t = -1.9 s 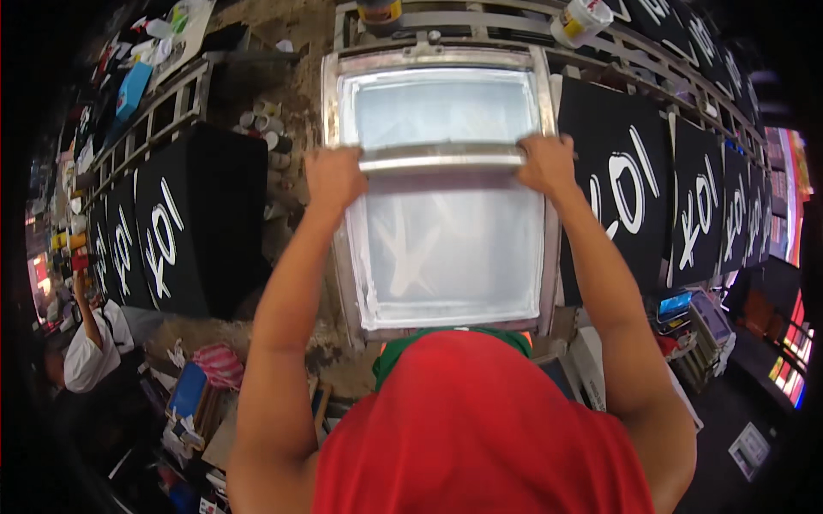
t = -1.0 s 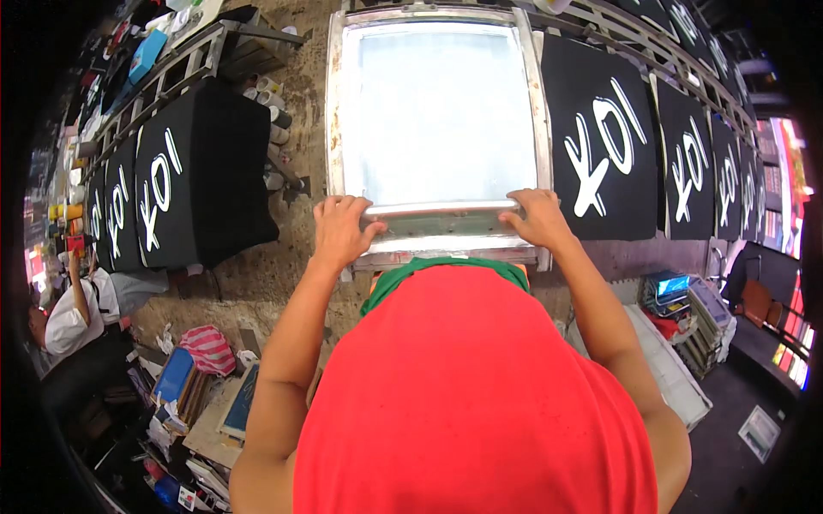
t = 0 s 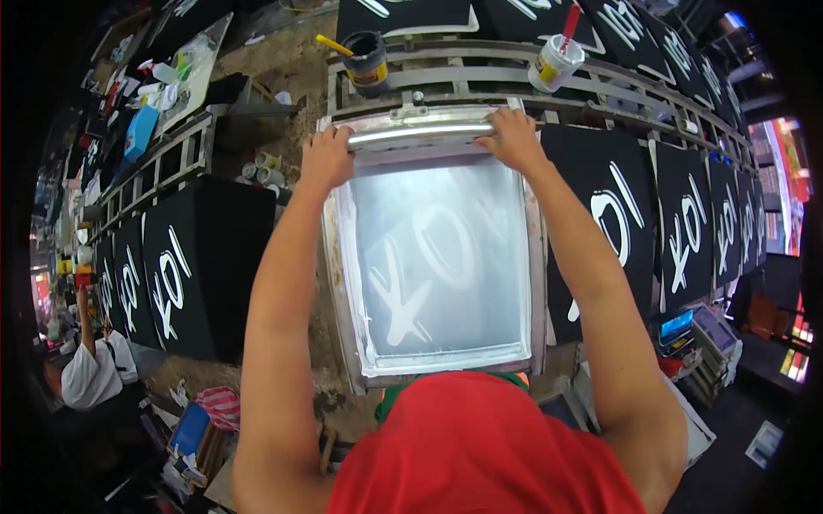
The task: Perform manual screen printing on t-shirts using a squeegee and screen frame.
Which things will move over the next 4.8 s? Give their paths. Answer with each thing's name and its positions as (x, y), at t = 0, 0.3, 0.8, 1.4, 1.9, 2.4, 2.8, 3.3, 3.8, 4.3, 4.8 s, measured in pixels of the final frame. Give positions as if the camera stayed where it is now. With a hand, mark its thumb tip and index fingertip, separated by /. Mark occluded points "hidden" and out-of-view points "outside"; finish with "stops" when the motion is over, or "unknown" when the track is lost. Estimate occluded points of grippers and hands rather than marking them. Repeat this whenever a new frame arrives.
long metal-handled squeegee: (420, 135) (421, 133) (422, 137) (444, 322) (411, 271) (507, 246) (584, 243) (597, 239) (593, 235) (599, 176) (584, 152)
metal screen printing frame: (435, 244) (435, 244) (435, 244) (435, 244) (440, 240) (529, 229) (579, 230) stops
left hand: (349, 151)/(348, 128) (349, 148)/(347, 125) (349, 152)/(348, 132) (366, 332)/(372, 312) (366, 330)/(350, 319) (471, 311)/(449, 304) (563, 300)/(535, 303) (575, 289)/(544, 290) (571, 288)/(541, 286) (542, 180)/(547, 162) (521, 149)/(517, 140)
right hand: (476, 139)/(488, 117) (475, 135)/(489, 112) (491, 140)/(492, 119) (524, 318)/(516, 304) (559, 303)/(554, 305) (621, 304)/(604, 314) (655, 280)/(641, 289) (660, 279)/(649, 286) (650, 278)/(651, 276) (644, 183)/(639, 172) (633, 157)/(623, 147)

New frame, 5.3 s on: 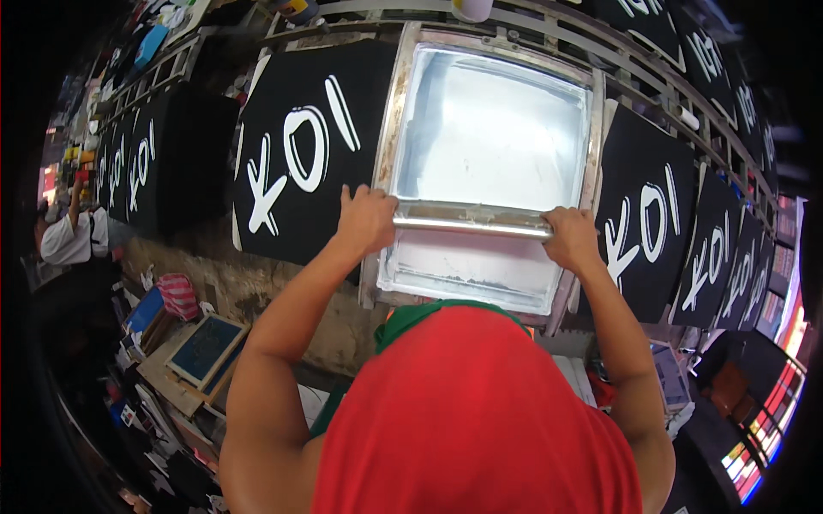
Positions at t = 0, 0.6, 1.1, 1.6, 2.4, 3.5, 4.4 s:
long metal-handled squeegee: (471, 222) (522, 214) (501, 132) (504, 80) (515, 223) (510, 77) (506, 87)
left hand: (383, 220)/(390, 202) (437, 186)/(444, 171) (421, 101)/(434, 88) (414, 71)/(424, 56) (483, 141)/(490, 148) (434, 63)/(442, 50) (423, 69)/(432, 57)
right hand: (551, 232)/(545, 219) (597, 259)/(596, 241) (570, 185)/(575, 165) (584, 103)/(574, 89) (535, 293)/(537, 284) (580, 106)/(577, 93) (580, 112)/(574, 98)

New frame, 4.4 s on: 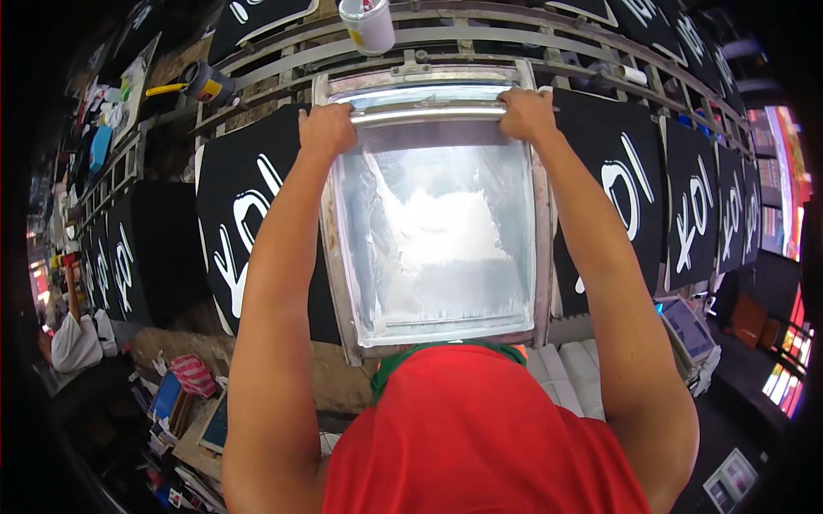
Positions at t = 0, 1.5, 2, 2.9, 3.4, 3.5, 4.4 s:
long metal-handled squeegee: (428, 114) (446, 328) (443, 302) (431, 124) (435, 197) (439, 252) (433, 189)
left hand: (342, 124)/(348, 107) (367, 335)/(371, 316) (390, 310)/(368, 293) (347, 124)/(352, 105) (348, 206)/(356, 192) (353, 262)/(359, 248) (347, 199)/(351, 185)
right hand: (511, 113)/(501, 100) (514, 324)/(515, 306) (497, 298)/(514, 273) (505, 116)/(501, 99) (521, 197)/(511, 187) (524, 251)/(515, 240) (518, 185)/(514, 173)

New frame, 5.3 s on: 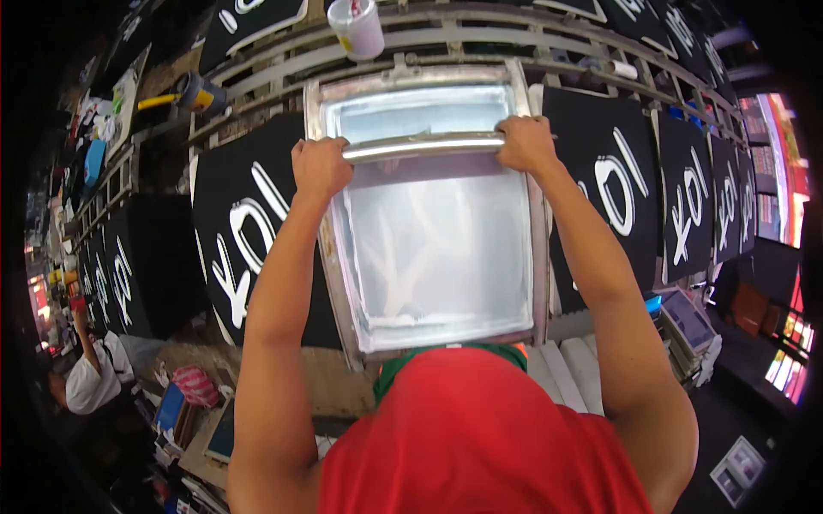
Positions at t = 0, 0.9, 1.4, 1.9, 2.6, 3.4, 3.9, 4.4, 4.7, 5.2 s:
long metal-handled squeegee: (424, 146) (441, 306) (431, 226) (417, 95) (420, 92) (440, 271) (423, 256) (433, 210) (574, 206) (601, 209)
metal screen printing frame: (431, 212) (431, 212) (431, 212) (431, 212) (431, 212) (431, 212) (439, 215) (466, 199) (571, 195) (585, 191)
left hand: (339, 158)/(342, 142) (391, 318)/(369, 299) (372, 226)/(346, 209) (338, 113)/(336, 89) (341, 111)/(338, 89) (355, 286)/(360, 270) (364, 317)/(343, 295) (397, 281)/(378, 276) (540, 267)/(515, 264) (583, 256)/(549, 255)
right hand: (509, 146)/(501, 133) (494, 302)/(512, 277) (489, 214)/(514, 192) (473, 98)/(491, 76) (474, 98)/(493, 71) (523, 271)/(519, 258) (560, 287)/(573, 277) (581, 277)/(564, 286) (652, 264)/(634, 275) (657, 250)/(642, 254)

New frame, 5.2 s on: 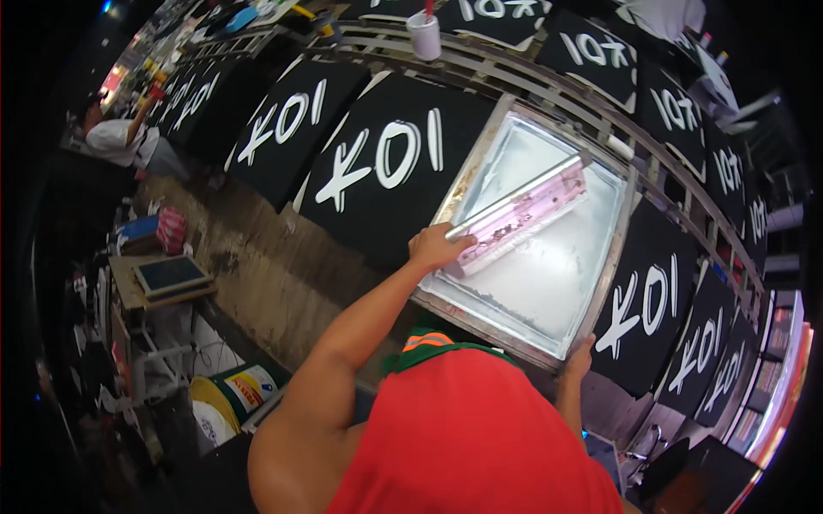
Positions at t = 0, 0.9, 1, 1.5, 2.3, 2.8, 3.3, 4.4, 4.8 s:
long metal-handled squeegee: (516, 215) (519, 233) (518, 232) (518, 227) (519, 219) (516, 212) (519, 219) (500, 219) (480, 215)
metal screen printing frame: (534, 231) (548, 235) (551, 233) (558, 244) (534, 236) (528, 234) (528, 234) stops
left hand: (475, 239)/(453, 233) (472, 266)/(460, 258) (472, 267)/(460, 259) (471, 264)/(460, 257) (472, 249)/(454, 243) (474, 235)/(456, 232) (470, 243)/(451, 236) (464, 297)/(446, 267) (455, 297)/(433, 270)
right hand: (588, 332)/(573, 337) (599, 337)/(585, 351) (600, 341)/(588, 355) (602, 343)/(592, 359) (588, 337)/(578, 348) (586, 327)/(575, 345) (580, 324)/(572, 336) (538, 184)/(525, 176) (508, 174)/(498, 172)

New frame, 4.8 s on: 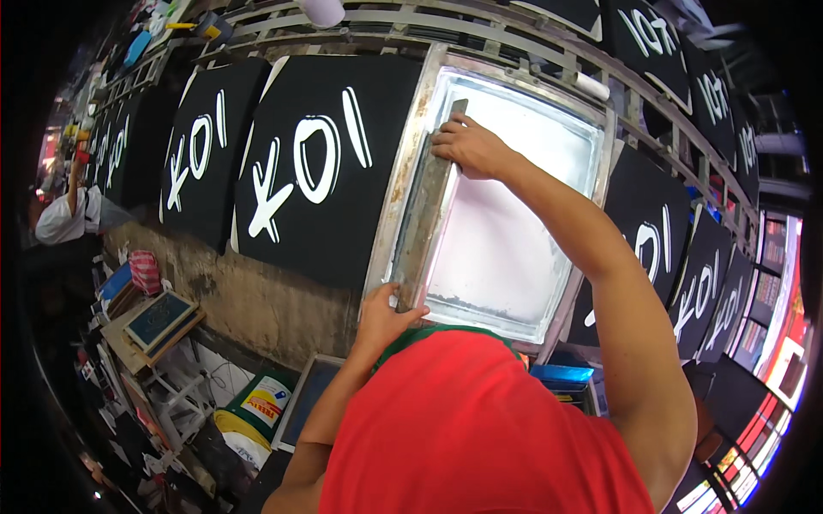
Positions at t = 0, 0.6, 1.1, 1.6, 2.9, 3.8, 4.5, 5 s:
long metal-handled squeegee: (430, 209) (433, 159) (520, 145) (515, 132) (469, 303) (467, 315) (472, 290) (527, 123)
left hand: (421, 308)/(392, 280) (437, 248)/(406, 232) (447, 162)/(445, 141) (438, 107)/(445, 95) (392, 286)/(404, 274) (390, 296)/(401, 281) (430, 276)/(404, 254) (445, 93)/(457, 80)
right hand: (454, 151)/(442, 151) (462, 95)/(444, 94) (596, 143)/(586, 135) (575, 168)/(574, 160) (537, 327)/(534, 309) (522, 340)/(528, 321) (515, 299)/(539, 290) (581, 158)/(593, 142)

